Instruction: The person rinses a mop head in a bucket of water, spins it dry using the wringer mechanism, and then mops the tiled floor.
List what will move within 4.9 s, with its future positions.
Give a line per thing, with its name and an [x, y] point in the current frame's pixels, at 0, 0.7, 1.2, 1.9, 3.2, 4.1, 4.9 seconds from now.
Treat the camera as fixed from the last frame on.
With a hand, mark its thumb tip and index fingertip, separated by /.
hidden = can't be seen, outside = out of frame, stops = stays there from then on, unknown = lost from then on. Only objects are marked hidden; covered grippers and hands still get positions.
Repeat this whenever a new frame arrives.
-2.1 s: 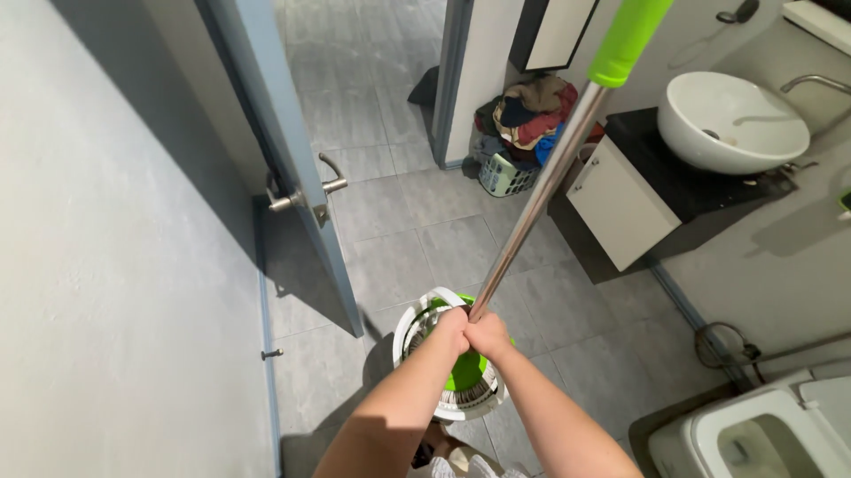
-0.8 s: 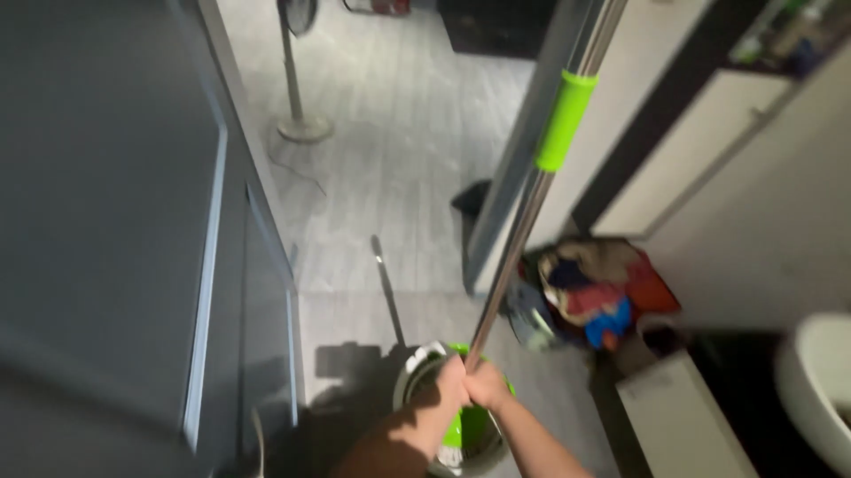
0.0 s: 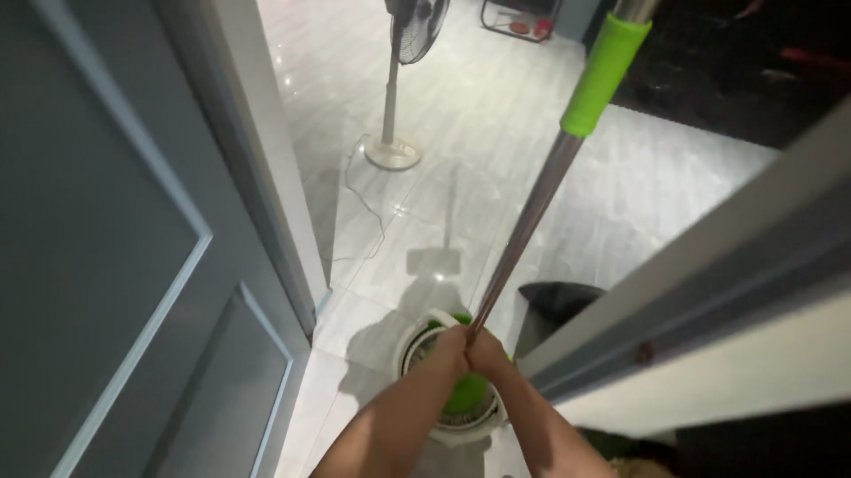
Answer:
spin mop with steel pole and green grips: [535, 212] [565, 135] [542, 73] [537, 38] outside outside outside
green and white mop bucket: [455, 378] [483, 253] [492, 173] [495, 114] [464, 28] outside outside
left hand: [468, 321]/[479, 326] [502, 221]/[503, 225] [504, 143]/[507, 146] [502, 102]/[506, 103] [459, 27]/[462, 27] outside outside
right hand: [454, 348]/[457, 339] [494, 232]/[493, 229] [494, 157]/[496, 157] [497, 90]/[495, 91] [463, 1]/[458, 4] outside outside

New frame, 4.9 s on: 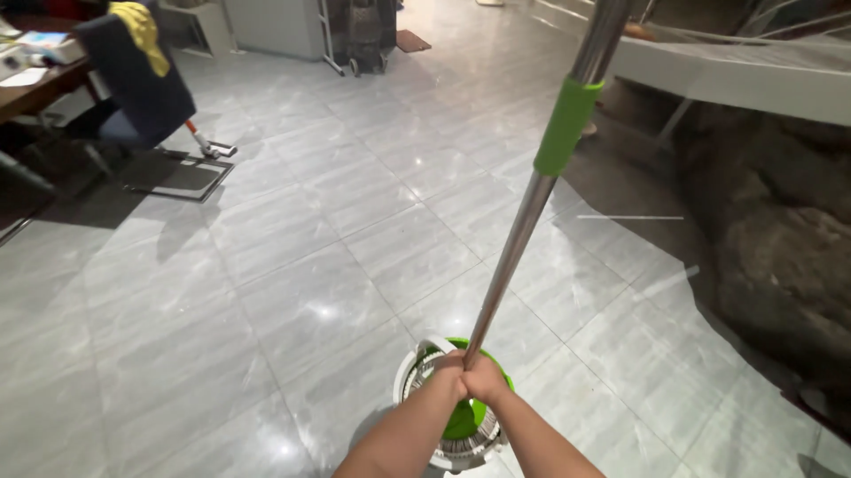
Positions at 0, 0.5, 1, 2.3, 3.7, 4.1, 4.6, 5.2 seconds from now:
spin mop with steel pole and green grips: [520, 236] [488, 146] [495, 100] [488, 27] outside outside stops
green and white mop bucket: [453, 404] [453, 254] [452, 173] [455, 74] [472, 15] [476, 10] outside outside
left hand: [468, 348]/[476, 352] [456, 240]/[464, 240] [458, 175]/[465, 176] [466, 82]/[468, 84] [480, 31]/[484, 33] [484, 21]/[487, 23] [490, 12]/[492, 15] [487, 5]/[488, 7]
right hand: [453, 370]/[452, 358] [448, 234]/[449, 234] [451, 160]/[450, 159] [458, 73]/[459, 77] [474, 14]/[475, 16] [478, 8]/[478, 10] outside [484, 3]/[483, 4]

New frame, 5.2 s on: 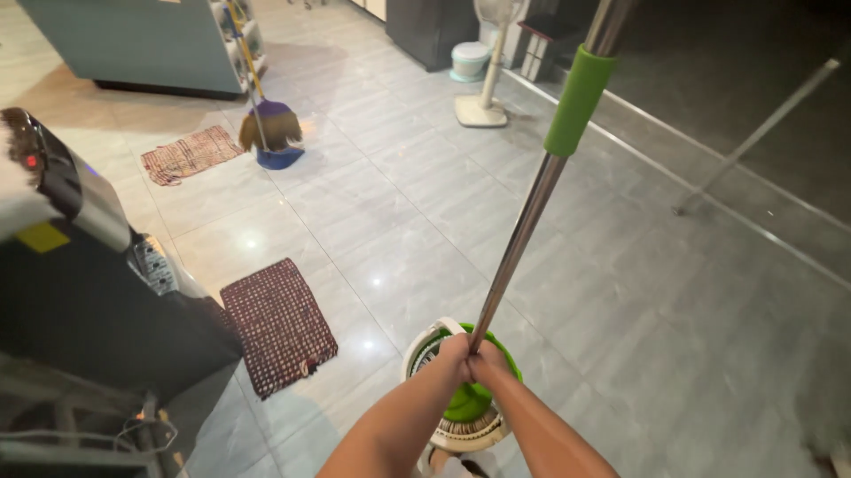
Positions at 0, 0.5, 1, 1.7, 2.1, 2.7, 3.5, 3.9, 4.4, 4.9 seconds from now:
spin mop with steel pole and green grips: [525, 223] [484, 150] [483, 117] [444, 112] [428, 124] [437, 86] [439, 52] [435, 53] [449, 18] [447, 61]
green and white mop bucket: [460, 388] [457, 275] [440, 205] [421, 194] [422, 201] stops
left hand: [475, 336]/[478, 341] [456, 246]/[461, 250] [437, 174]/[446, 161] [433, 141]/[433, 136] [421, 155]/[426, 148] [445, 87]/[442, 87] [452, 75]/[452, 73] [442, 76]/[449, 70] [458, 37]/[462, 35] [454, 85]/[456, 82]
right hand: [464, 346]/[459, 344] [450, 251]/[455, 260] [437, 200]/[440, 207] [419, 193]/[423, 198] [422, 200]/[427, 203] [452, 148]/[459, 141] outside outside/[436, 7] outside [444, 4]/[451, 14]

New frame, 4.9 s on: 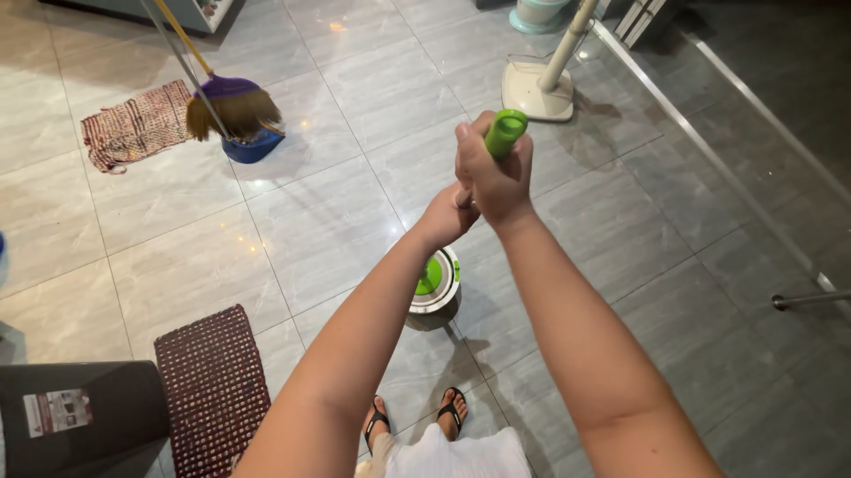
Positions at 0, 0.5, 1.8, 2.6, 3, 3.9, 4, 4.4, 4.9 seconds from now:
spin mop with steel pole and green grips: [463, 199] [470, 199] [458, 170] [468, 178] [480, 186] [515, 182] [509, 165] [355, 129] [124, 108]
left hand: [480, 207]/[486, 195] [474, 216]/[466, 203] [448, 170]/[431, 142] [443, 245]/[430, 241] [443, 250]/[436, 248] [478, 231]/[469, 211] [474, 216]/[466, 200] [389, 171]/[382, 146] [210, 155]/[205, 134]
right hand: [461, 126]/[475, 151] [489, 46]/[505, 86] [443, 191]/[439, 177] [454, 192]/[446, 192] [461, 195]/[455, 197] [552, 98]/[552, 137] [545, 75]/[548, 121] [298, 87]/[330, 130] outside

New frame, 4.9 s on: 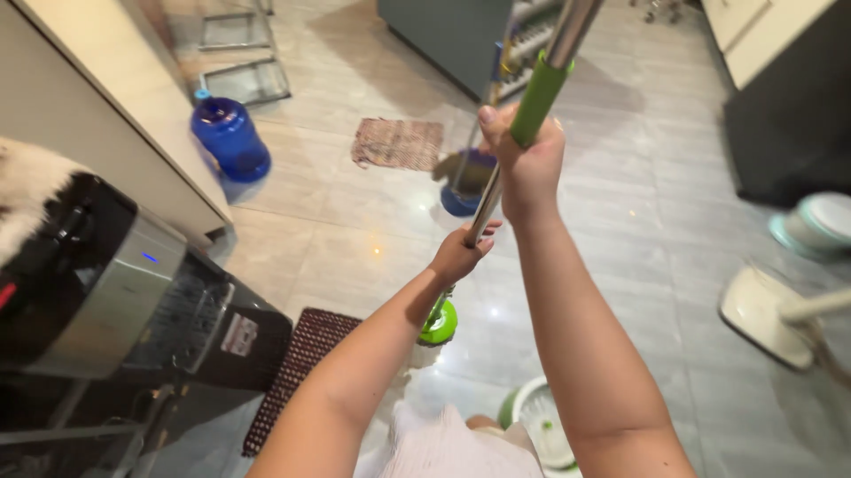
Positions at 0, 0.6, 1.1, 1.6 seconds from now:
spin mop with steel pole and green grips: [489, 199] [408, 39] outside outside
left hand: [492, 242]/[499, 223] [416, 90]/[412, 82] outside outside
right hand: [485, 114]/[493, 135] outside outside outside

